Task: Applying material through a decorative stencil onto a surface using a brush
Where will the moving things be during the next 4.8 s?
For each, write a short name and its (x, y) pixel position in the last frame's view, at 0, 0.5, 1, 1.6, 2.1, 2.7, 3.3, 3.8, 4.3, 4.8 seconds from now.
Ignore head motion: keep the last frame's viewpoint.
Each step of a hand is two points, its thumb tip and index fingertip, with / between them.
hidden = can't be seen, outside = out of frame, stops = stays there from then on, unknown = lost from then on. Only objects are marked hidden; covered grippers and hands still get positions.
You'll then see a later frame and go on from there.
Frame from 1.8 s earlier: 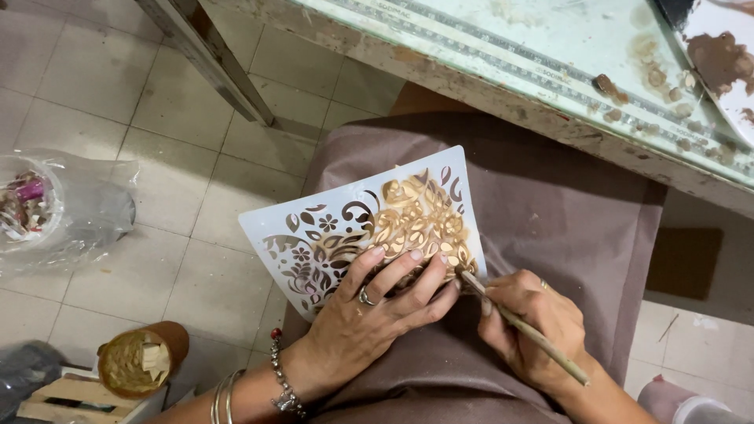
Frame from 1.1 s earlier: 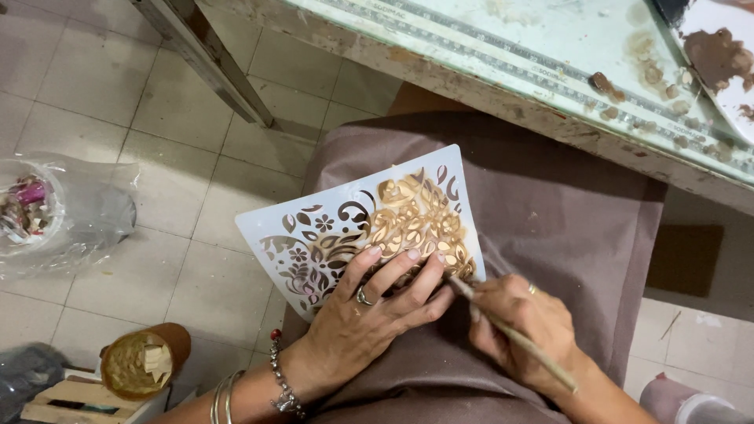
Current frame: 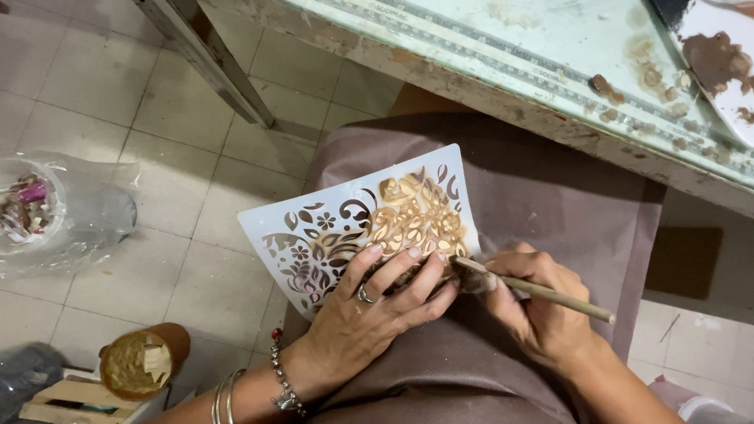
wooden-handled stencil brush: (534, 290) (523, 279) (526, 280) (553, 271) (533, 254) (539, 256) (538, 253) (557, 244) (546, 261) (542, 245)
right hand: (488, 283)/(494, 269) (480, 274)/(485, 260) (481, 278)/(494, 273) (508, 270)/(514, 262) (493, 255)/(498, 247) (496, 253)/(502, 245) (498, 253)/(500, 247) (518, 244)/(520, 244) (507, 263)/(508, 262) (499, 244)/(501, 241)

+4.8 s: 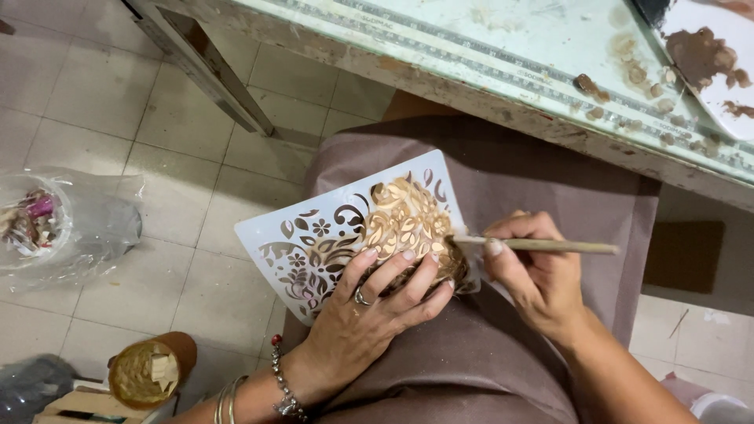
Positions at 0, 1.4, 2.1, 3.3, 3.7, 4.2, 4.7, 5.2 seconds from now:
white floral stencil: (364, 238) (367, 232) (421, 217) (411, 203) (407, 198) (406, 201) (396, 196) (399, 176)
wooden-handled stencil brush: (534, 245) (477, 223) (524, 196) hidden hidden hidden hidden (485, 219)
cream craft piece with brown pattern: (410, 232) (418, 231) (472, 221) (441, 195) (441, 192) (440, 194) (434, 192) (416, 198)
left hand: (411, 298)/(448, 285) (412, 295)/(454, 290) (446, 281)/(468, 240) (355, 184)/(220, 91) (363, 214)/(319, 164) (366, 228)/(340, 177) (413, 292)/(410, 275) (424, 248)/(345, 216)
right hand: (492, 246)/(493, 242) (443, 269)/(460, 205) (490, 255)/(508, 180) (480, 221)/(492, 165) (480, 216)/(498, 170) (476, 223)/(493, 170) (471, 220)/(487, 172) (442, 232)/(478, 194)

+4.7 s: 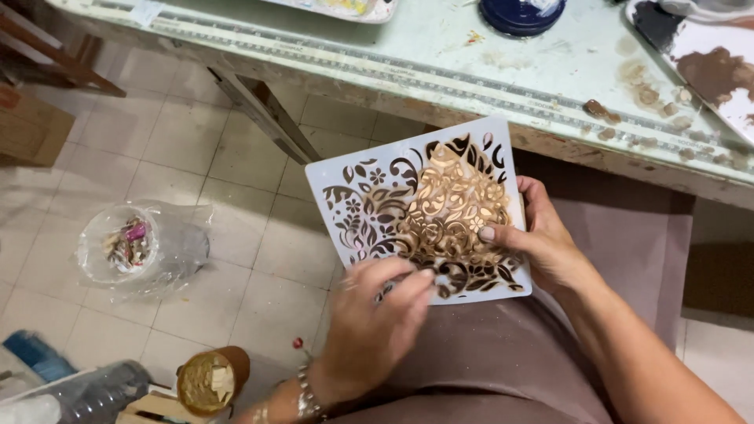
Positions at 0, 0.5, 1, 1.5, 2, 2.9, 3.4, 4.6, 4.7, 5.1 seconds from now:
white floral stencil: (422, 213) (422, 195) (408, 188) (424, 194) (458, 225) (469, 221) (464, 219) (475, 224) (476, 227) (470, 228)
wooden-handled stencil brush: hidden (504, 232) (518, 244) (502, 201) (548, 271) (568, 264) (576, 264) (571, 256) (575, 253) (581, 244)
cream craft piece with brown pattern: (456, 208) (438, 213) (417, 220) (418, 219) (441, 252) (453, 247) (450, 245) (453, 247) stops
left hand: (434, 294)/(427, 275) (443, 255)/(375, 228) (425, 238)/(359, 207) (430, 252)/(374, 201) (445, 296)/(421, 246) (458, 292)/(457, 259) (456, 288)/(464, 259) (458, 294)/(464, 261) (468, 312)/(470, 260) (430, 299)/(457, 281)
right hand: (489, 232)/(506, 190) (463, 243)/(498, 210) (460, 265)/(507, 216) (453, 227)/(487, 189) (489, 276)/(526, 254) (506, 259)/(535, 215) (512, 260)/(548, 232) (495, 258)/(532, 211) (498, 257)/(536, 209) (505, 249)/(540, 203)

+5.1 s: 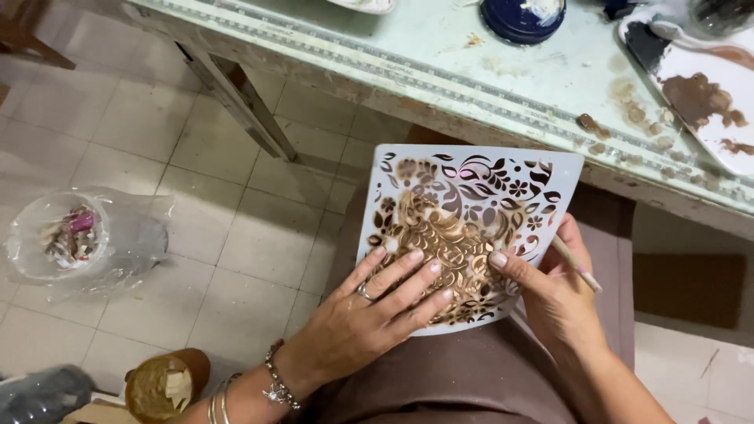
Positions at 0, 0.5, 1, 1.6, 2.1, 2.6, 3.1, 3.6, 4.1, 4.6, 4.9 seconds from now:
wooden-handled stencil brush: (570, 258) (571, 257) (577, 256) (578, 260) (577, 264) (558, 259) (552, 258) (560, 262) (608, 264) (576, 301) (552, 281)
left hand: (419, 312)/(448, 294) (432, 313)/(452, 293) (430, 315)/(451, 294) (421, 311)/(451, 293) (424, 311)/(451, 292) (448, 309)/(464, 273) (469, 298)/(453, 254) (466, 282)/(490, 254) (461, 282)/(486, 249) (463, 289)/(483, 257) (459, 287)/(491, 260)
right hand: (495, 261)/(530, 214) (497, 263)/(529, 216) (498, 262)/(525, 211) (502, 267)/(529, 218) (499, 263)/(527, 215) (491, 264)/(529, 222) (489, 261)/(527, 222) (496, 266)/(534, 232) (574, 252)/(586, 247) (520, 286)/(519, 271) (504, 268)/(507, 256)

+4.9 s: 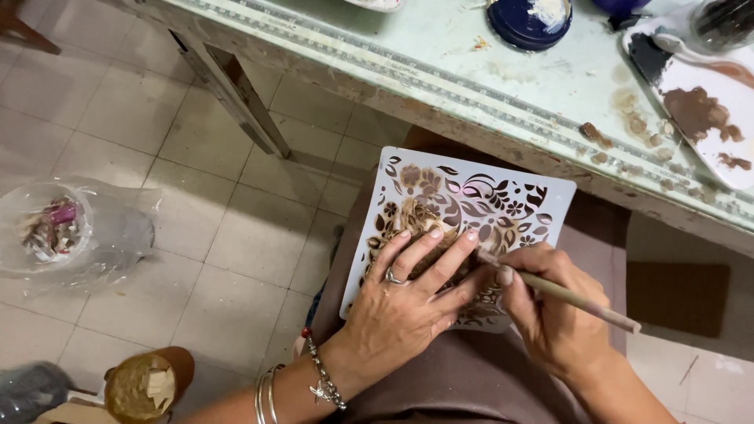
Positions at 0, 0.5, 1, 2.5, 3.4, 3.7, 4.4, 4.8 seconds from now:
wooden-handled stencil brush: (556, 291) (552, 293) (558, 290) (590, 313) (563, 317) (579, 324) (553, 306) (555, 315)
left hand: (461, 294)/(495, 268) (463, 299)/(494, 271) (460, 299)/(493, 273) (463, 292)/(485, 285) (461, 290)/(472, 266) (465, 293)/(478, 272) stops
right hand: (508, 276)/(511, 264) (506, 279)/(506, 265) (513, 274)/(512, 265) (545, 292)/(547, 285) (520, 292)/(521, 281) (533, 299)/(540, 287) (512, 286)/(511, 274) (514, 289)/(513, 281)

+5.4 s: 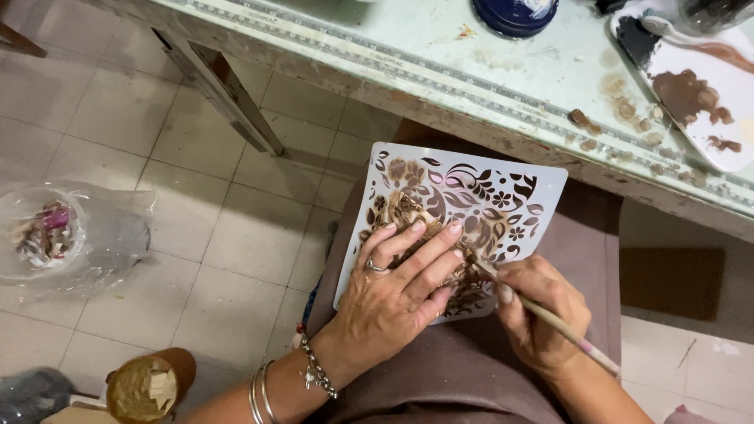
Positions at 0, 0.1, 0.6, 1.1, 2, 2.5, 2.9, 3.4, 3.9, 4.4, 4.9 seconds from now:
wooden-handled stencil brush: (547, 316) (539, 318) (516, 329) (520, 334) (510, 328) (533, 328) (516, 319) (520, 321) (548, 319) (673, 278) outside
left hand: (452, 280)/(462, 253) (449, 281)/(457, 250) (446, 277)/(447, 258) (450, 276)/(444, 262) (446, 275)/(445, 261) (446, 280)/(443, 260) (445, 277)/(443, 261) (445, 277)/(442, 259) (446, 278)/(460, 275) stops
right hand: (505, 287)/(505, 278) (496, 289)/(498, 282) (479, 301)/(480, 292) (483, 297)/(489, 289) (480, 292)/(481, 284) (490, 299)/(490, 289) (480, 294)/(482, 286) (479, 294)/(484, 285) (506, 300)/(518, 286) (645, 264)/(643, 257) outside

